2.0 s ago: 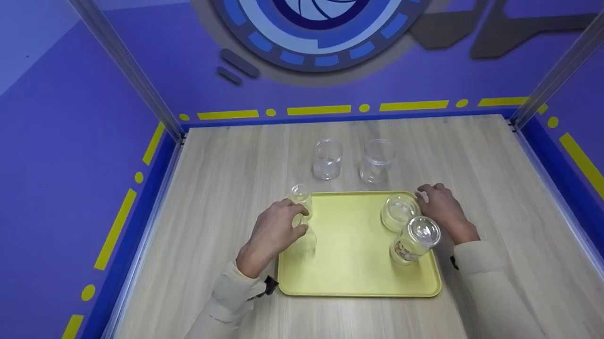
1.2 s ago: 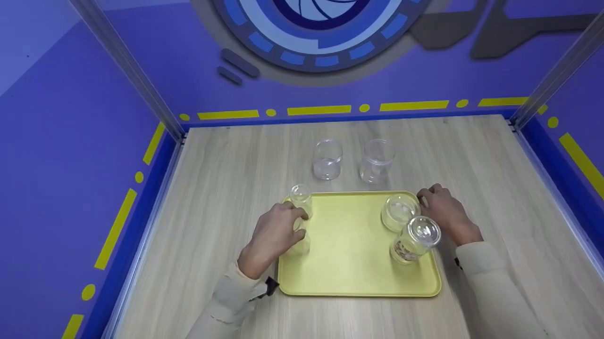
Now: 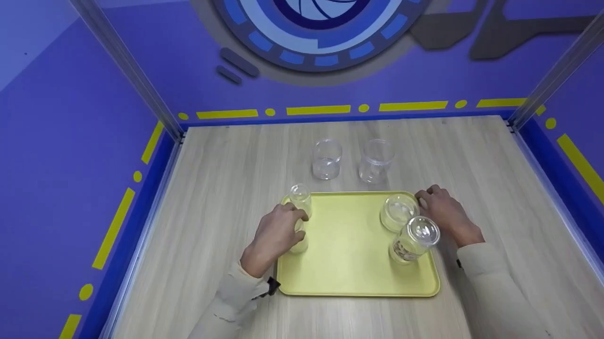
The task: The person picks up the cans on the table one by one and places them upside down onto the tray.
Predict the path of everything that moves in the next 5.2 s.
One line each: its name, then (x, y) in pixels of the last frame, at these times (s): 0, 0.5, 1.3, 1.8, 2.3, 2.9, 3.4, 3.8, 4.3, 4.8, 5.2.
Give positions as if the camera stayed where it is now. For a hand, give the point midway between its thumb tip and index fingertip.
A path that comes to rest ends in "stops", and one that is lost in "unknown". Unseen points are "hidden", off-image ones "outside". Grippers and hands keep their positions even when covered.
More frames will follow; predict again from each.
left hand: (307, 230) (310, 231) (313, 232) (317, 227) (328, 213) (347, 186) (362, 168) (366, 158) (376, 153) (381, 152) (390, 153)

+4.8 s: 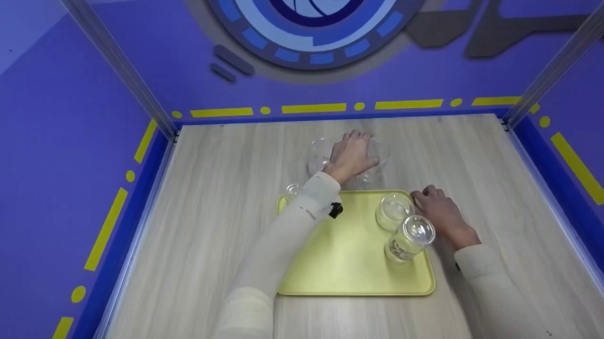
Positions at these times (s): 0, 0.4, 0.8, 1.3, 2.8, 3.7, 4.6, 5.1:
left hand: (376, 151) (385, 151) (383, 153) (386, 155) (388, 152) (387, 144) (376, 146) (367, 148)

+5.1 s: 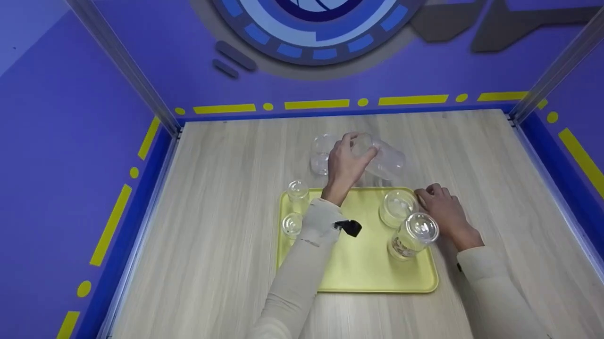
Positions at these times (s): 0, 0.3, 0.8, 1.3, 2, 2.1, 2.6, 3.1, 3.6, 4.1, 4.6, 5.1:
tall wide clear plastic jar: (379, 157) (376, 157) (371, 160) (366, 159) (359, 160) (357, 160) (351, 161) (339, 165) stops
left hand: (371, 145) (364, 145) (355, 150) (348, 151) (337, 152) (335, 153) (328, 155) (314, 158) stops
right hand: (418, 202) (417, 202) (417, 203) (416, 204) (416, 203) (416, 204) (416, 202) (417, 200) (418, 201) (423, 190) (425, 179) (430, 170)

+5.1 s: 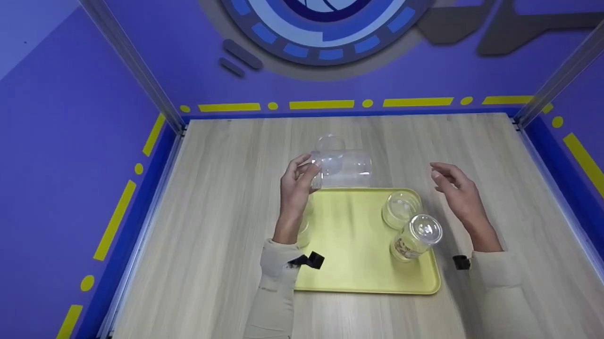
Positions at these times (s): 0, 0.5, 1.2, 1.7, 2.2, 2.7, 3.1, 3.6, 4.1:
tall wide clear plastic jar: (342, 169) (343, 168) (345, 168) (347, 168) (350, 169) (352, 171) stops
right hand: (435, 172) (438, 168) (421, 164) (401, 167) (397, 168) (388, 167) stops

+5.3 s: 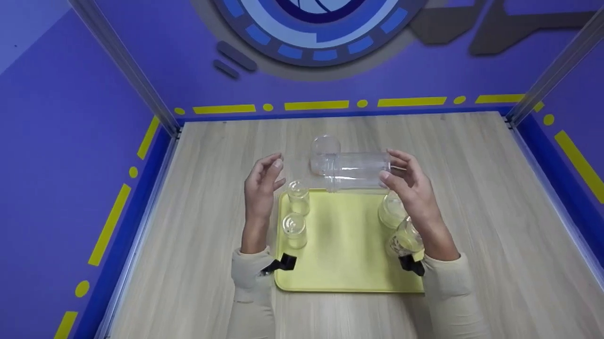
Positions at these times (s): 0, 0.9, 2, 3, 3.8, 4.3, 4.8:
tall wide clear plastic jar: (357, 171) (358, 178) (357, 190) (357, 200) (354, 218) (350, 233) (350, 239)
left hand: (283, 162) (273, 179) (282, 194) (282, 200) (284, 205) stops
right hand: (389, 167) (385, 169) (371, 180) (359, 192) (348, 212) (344, 225) (343, 232)

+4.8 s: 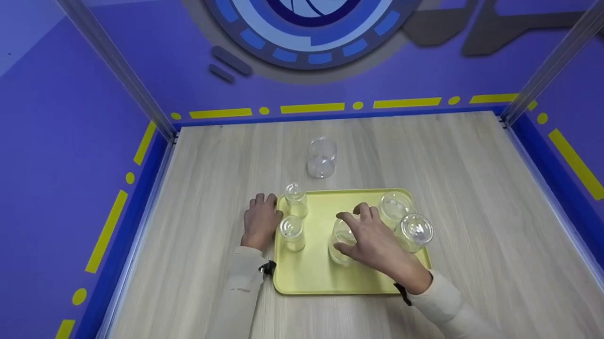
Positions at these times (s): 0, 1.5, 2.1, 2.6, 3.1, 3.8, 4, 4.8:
right hand: (341, 234) (337, 234) (337, 220) (337, 204) (334, 189) (330, 170) (330, 165) (325, 154)

